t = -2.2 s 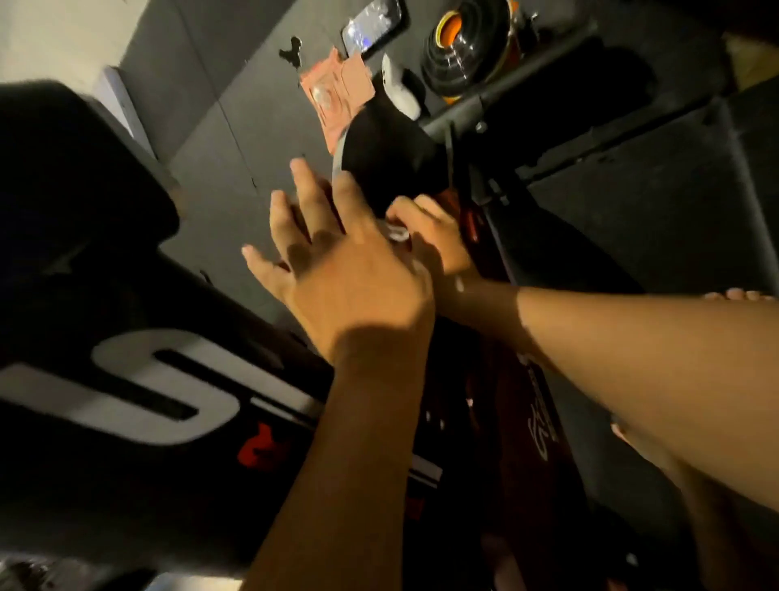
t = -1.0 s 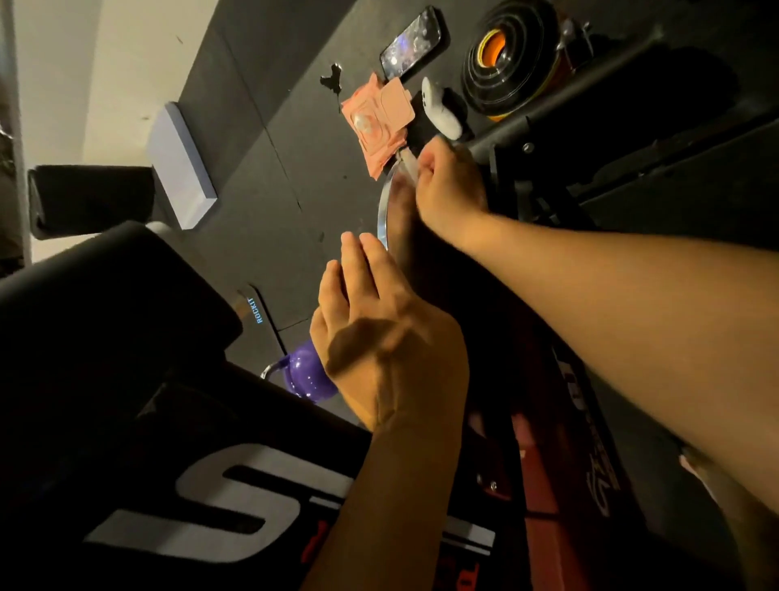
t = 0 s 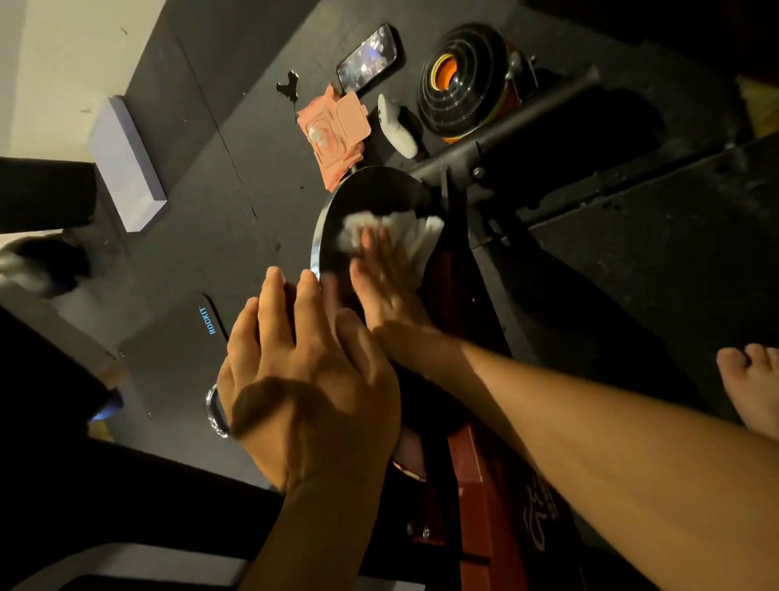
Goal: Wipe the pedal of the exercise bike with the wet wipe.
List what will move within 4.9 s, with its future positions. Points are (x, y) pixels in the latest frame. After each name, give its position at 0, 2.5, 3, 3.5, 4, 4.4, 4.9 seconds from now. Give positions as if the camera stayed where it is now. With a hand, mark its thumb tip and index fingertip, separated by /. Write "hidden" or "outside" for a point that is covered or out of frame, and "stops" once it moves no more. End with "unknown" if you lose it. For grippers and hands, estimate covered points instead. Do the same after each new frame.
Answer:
white wet wipe: (396, 236) hidden hidden hidden (475, 290) (467, 275) (478, 265)

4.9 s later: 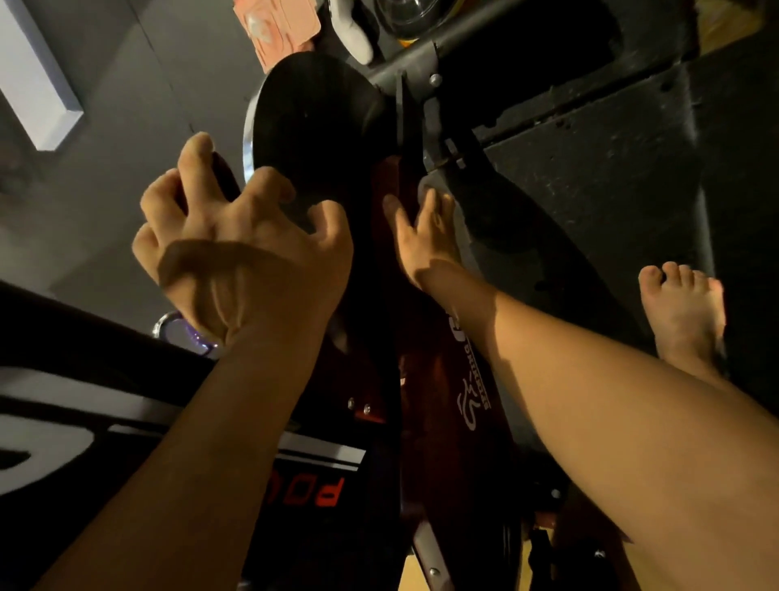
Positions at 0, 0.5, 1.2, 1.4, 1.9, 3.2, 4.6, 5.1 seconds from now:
white wet wipe: (433, 188) (411, 251) (395, 179) (397, 166) hidden (470, 348) (472, 519) (488, 589)
left hand: (314, 201)/(281, 197) (317, 208)/(287, 201) (320, 205)/(287, 193) (313, 202)/(278, 179) (455, 272)/(424, 213) (444, 265)/(431, 221) unknown
right hand: (685, 346)/(680, 289) (382, 325)/(373, 261) (385, 228)/(385, 179) (384, 193)/(378, 168) (642, 350)/(660, 301) (696, 368)/(677, 298) (479, 559)/(467, 500) outside/(459, 549)

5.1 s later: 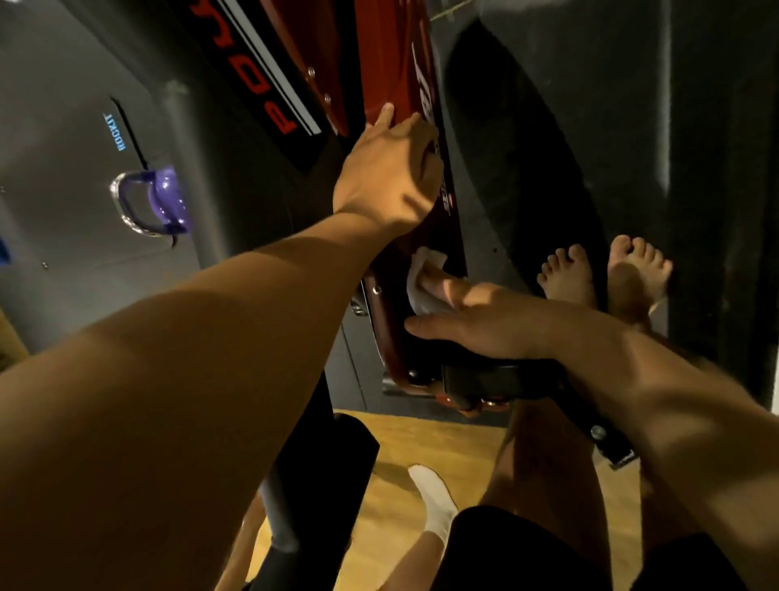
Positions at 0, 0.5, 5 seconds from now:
white wet wipe: (426, 280) (391, 344) hidden
left hand: (434, 154)/(429, 116) (439, 144)/(443, 145) unknown
right hand: (400, 327)/(403, 266) (400, 375)/(381, 359) unknown

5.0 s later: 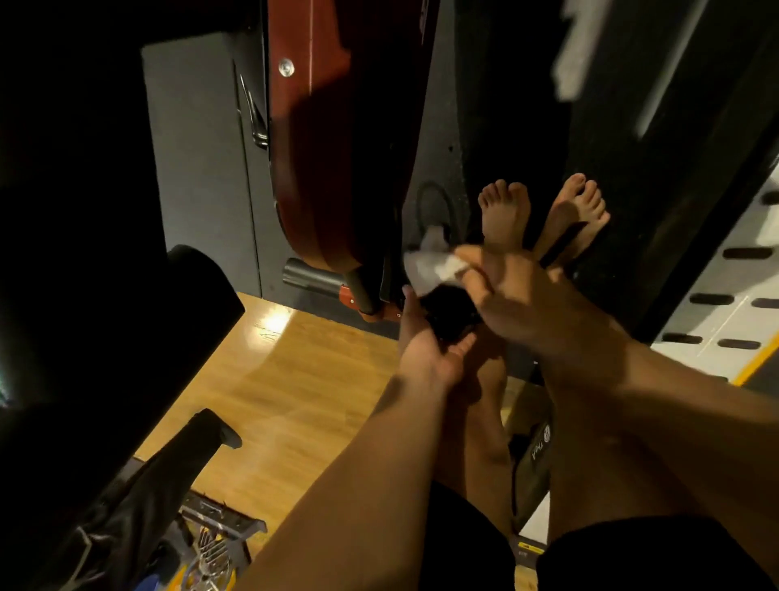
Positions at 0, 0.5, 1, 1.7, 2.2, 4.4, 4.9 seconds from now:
white wet wipe: hidden hidden (425, 220) (449, 153) (487, 84) (415, 264) (452, 327)
black bike pedal with strap: hidden hidden (444, 287) (470, 287) (452, 273) (432, 303) (444, 346)

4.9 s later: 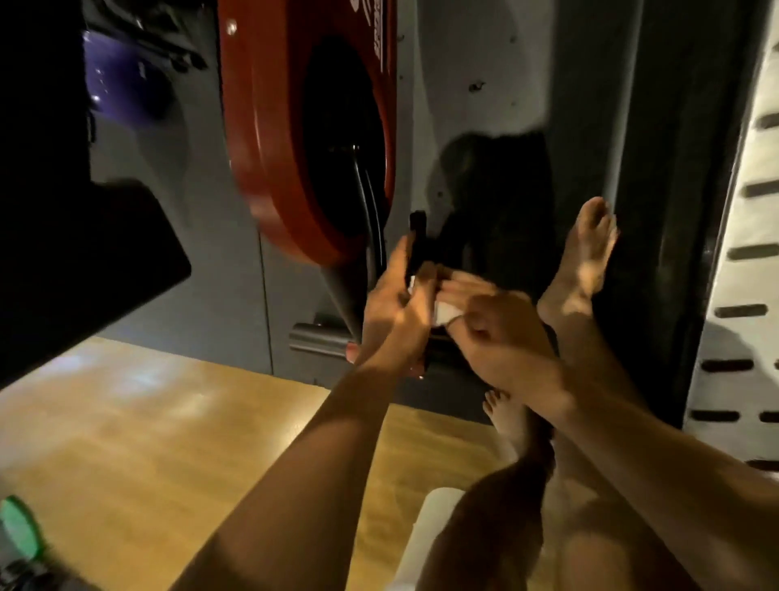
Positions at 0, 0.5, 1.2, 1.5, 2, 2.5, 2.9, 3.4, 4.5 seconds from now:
white wet wipe: (443, 311) (466, 261) (426, 260) (437, 270) (476, 303) (314, 291) (412, 331) (389, 356) (376, 285)
black bike pedal with strap: (441, 344) (438, 302) (422, 305) (427, 303) (445, 288) (449, 265) stops
left hand: (430, 263)/(417, 231) (391, 247)/(393, 243) (384, 267)/(389, 239) (394, 259)/(397, 232) (417, 211)/(438, 225) (396, 252)/(416, 245) (409, 305)/(411, 326) (382, 350)/(387, 360) (356, 279)/(331, 257)
right hand: (448, 305)/(434, 291) (450, 276)/(441, 288) (413, 260)/(405, 287) (433, 263)/(416, 273) (436, 300)/(436, 301) (515, 341)/(518, 335) (412, 330)/(402, 330) (400, 351)/(395, 343) (376, 297)/(378, 281)

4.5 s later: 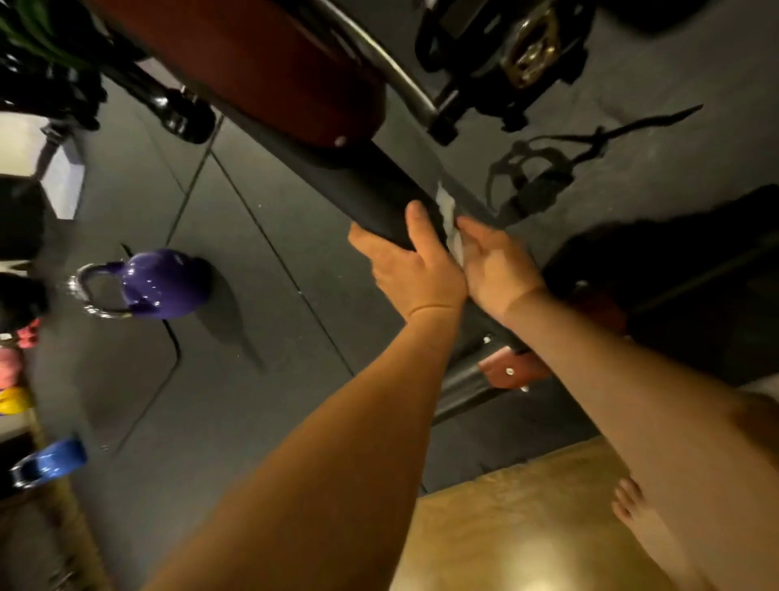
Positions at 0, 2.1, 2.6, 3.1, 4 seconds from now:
white wet wipe: (449, 223) hidden hidden (766, 182) (644, 326)

